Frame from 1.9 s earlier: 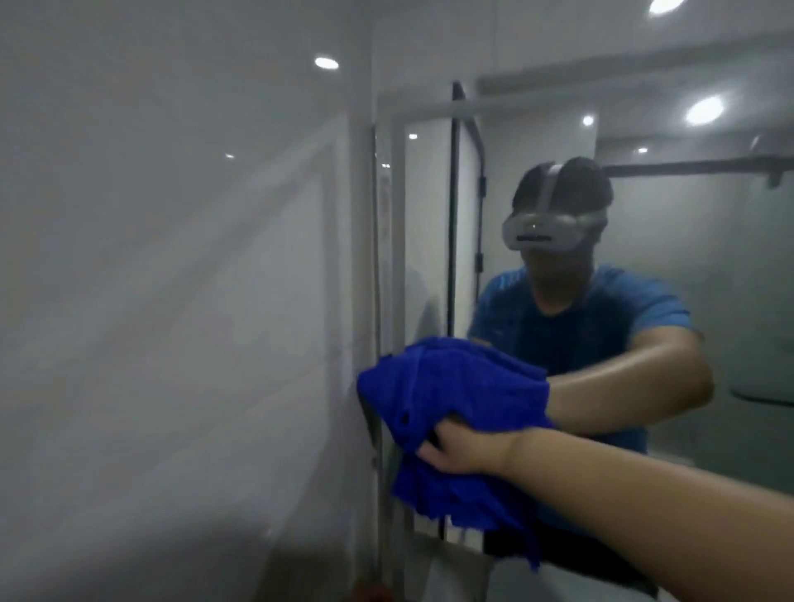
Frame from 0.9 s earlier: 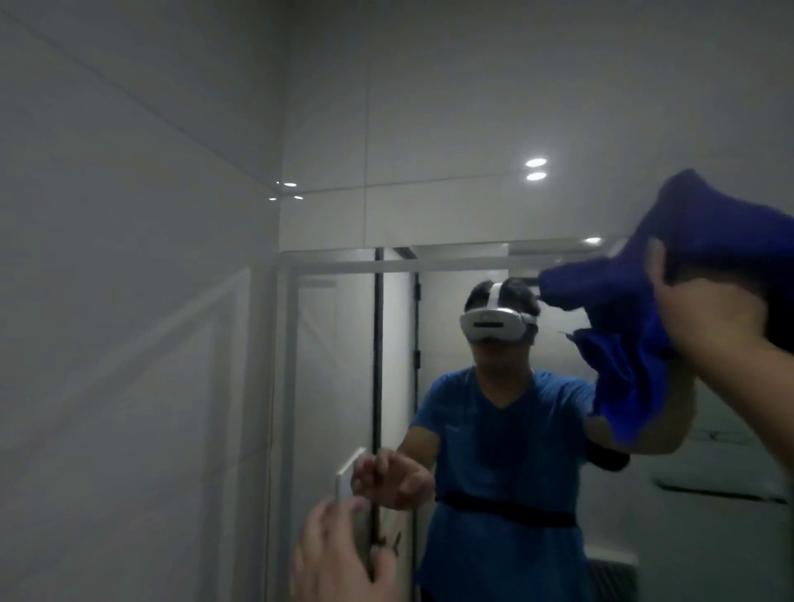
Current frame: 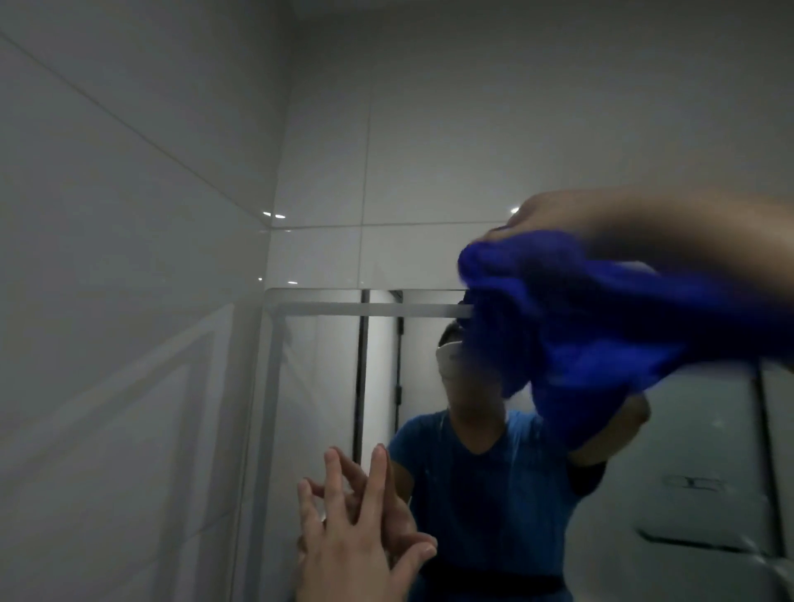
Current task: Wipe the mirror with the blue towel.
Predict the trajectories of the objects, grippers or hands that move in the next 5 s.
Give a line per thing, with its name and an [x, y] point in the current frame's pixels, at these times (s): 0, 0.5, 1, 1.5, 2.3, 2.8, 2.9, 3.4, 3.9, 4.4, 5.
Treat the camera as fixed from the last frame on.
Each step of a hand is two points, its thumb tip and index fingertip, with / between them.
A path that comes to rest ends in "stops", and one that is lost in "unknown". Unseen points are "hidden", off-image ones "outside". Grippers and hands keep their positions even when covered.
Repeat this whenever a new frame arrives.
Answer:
blue towel: [583, 323] [496, 397] [363, 381] [764, 364] outside [704, 545] outside outside outside outside outside
left hand: [447, 553]/[377, 449] [435, 530]/[364, 448] [411, 514]/[354, 437] [551, 520]/[510, 399] [595, 453]/[546, 389] [556, 469]/[518, 392] [566, 455]/[519, 392] [570, 455]/[533, 391] [559, 455]/[520, 391] [575, 466]/[545, 397] [586, 568]/[594, 573]
right hand: [481, 256]/[509, 272] [469, 336]/[487, 289] [340, 339]/[358, 279] outside outside [704, 497]/[711, 432] outside/[725, 549] outside [723, 574]/[707, 511] outside [605, 578]/[588, 507]

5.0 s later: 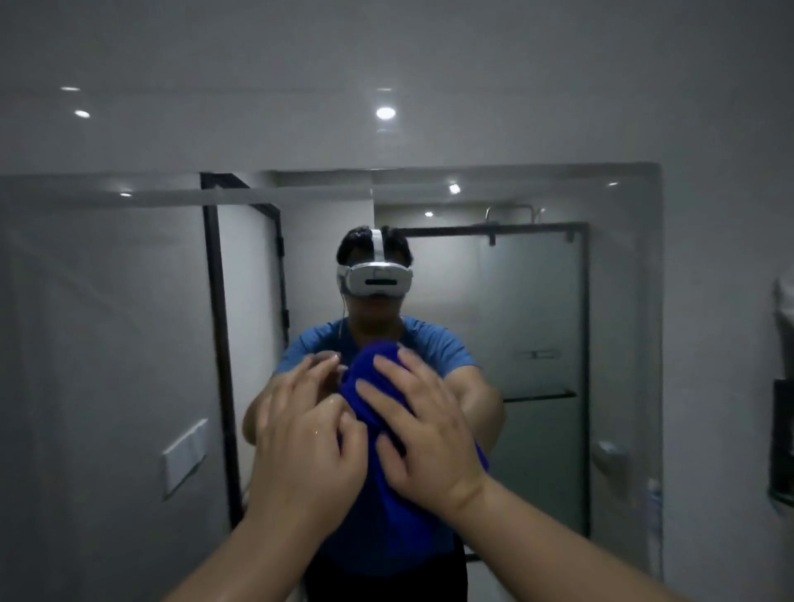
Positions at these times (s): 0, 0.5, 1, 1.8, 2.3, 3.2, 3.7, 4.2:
blue towel: [387, 459] [549, 287] [529, 490] [454, 240] [588, 214] [327, 246] [304, 192] [140, 215]
left hand: [350, 415]/[364, 419] [407, 479]/[344, 352] [407, 482]/[348, 353] [409, 480]/[342, 366] [427, 438]/[398, 354] [283, 320]/[261, 219] [363, 204]/[332, 121] [140, 181]/[109, 135]
right hand: [379, 421]/[363, 367] [584, 267]/[608, 235] [525, 477]/[519, 428] [454, 194]/[462, 155] [591, 145]/[611, 153] [309, 172]/[338, 169] [351, 147]/[330, 113] [385, 176]/[388, 179]

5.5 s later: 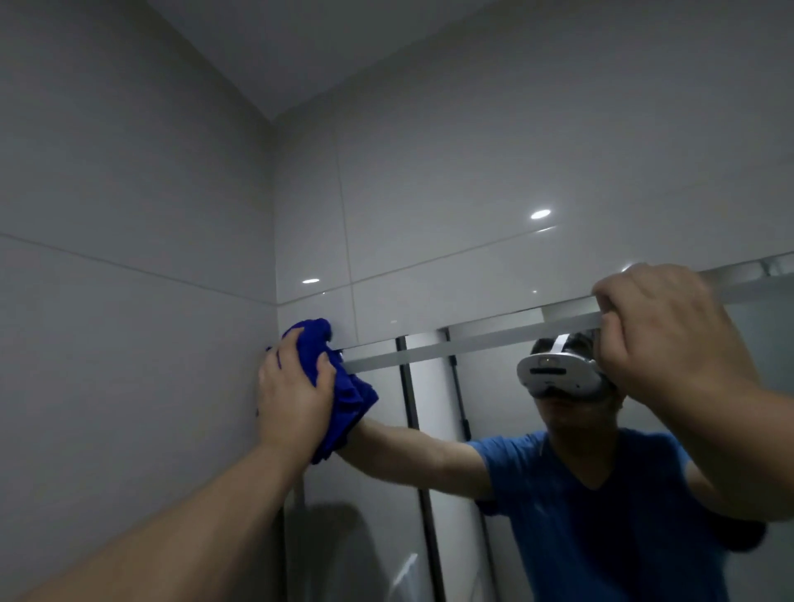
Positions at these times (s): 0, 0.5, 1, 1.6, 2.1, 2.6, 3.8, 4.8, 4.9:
blue towel: [325, 389] [516, 364] [767, 389] outside outside outside outside outside outside
left hand: [321, 360]/[302, 335] [566, 379]/[530, 321] outside [763, 270]/[744, 202] outside outside outside outside outside
right hand: [618, 315]/[611, 304] [644, 312]/[595, 291] outside outside/[765, 196] outside outside outside outside outside

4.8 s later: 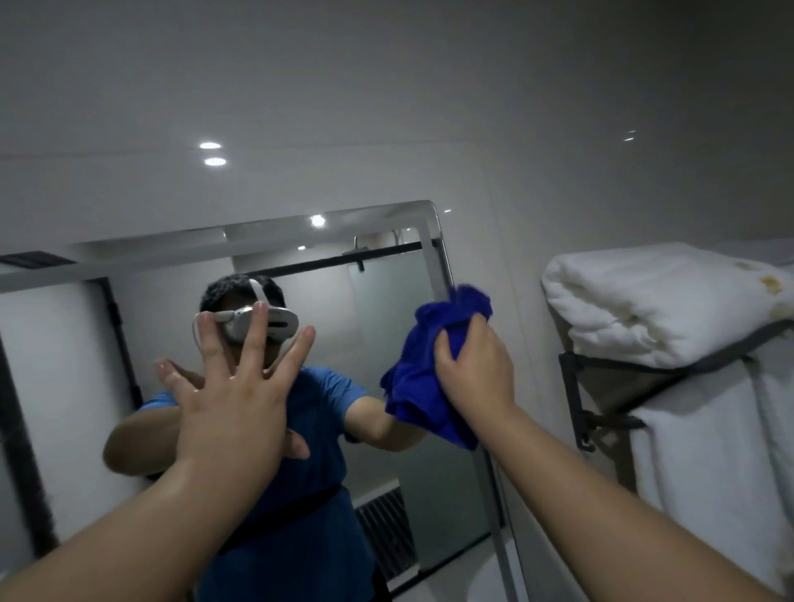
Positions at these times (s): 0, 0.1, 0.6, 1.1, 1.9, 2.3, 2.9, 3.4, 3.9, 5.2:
blue towel: [437, 362] [449, 406] outside [477, 526] [475, 475] [508, 591] [463, 412] [405, 246] [407, 250] [164, 259]
left hand: [323, 446]/[306, 320] [323, 444]/[306, 318] [320, 451]/[308, 323] [322, 444]/[311, 318] [319, 446]/[307, 319] [323, 442]/[307, 315] [321, 450]/[309, 322] [323, 451]/[301, 324] [313, 436]/[298, 317] [162, 288]/[122, 217]
right hand: [442, 329]/[456, 332] [463, 369]/[473, 376] outside/[527, 589] [499, 470]/[492, 483] [487, 429]/[489, 436] [527, 552]/[528, 537] [469, 347]/[477, 354] [373, 199]/[382, 204] [376, 183]/[379, 198] [122, 190]/[116, 203]

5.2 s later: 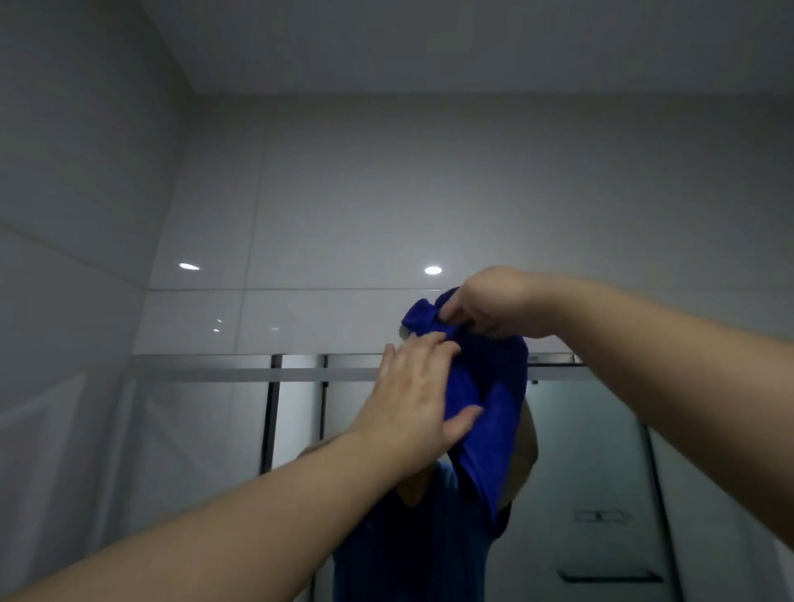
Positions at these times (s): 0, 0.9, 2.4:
blue towel: [478, 379] [302, 377] [187, 375]
left hand: [477, 404]/[455, 341] [305, 349]/[289, 330] [183, 347]/[175, 339]
right hand: [456, 322]/[453, 331] [528, 357]/[527, 365] [344, 435]/[339, 398]

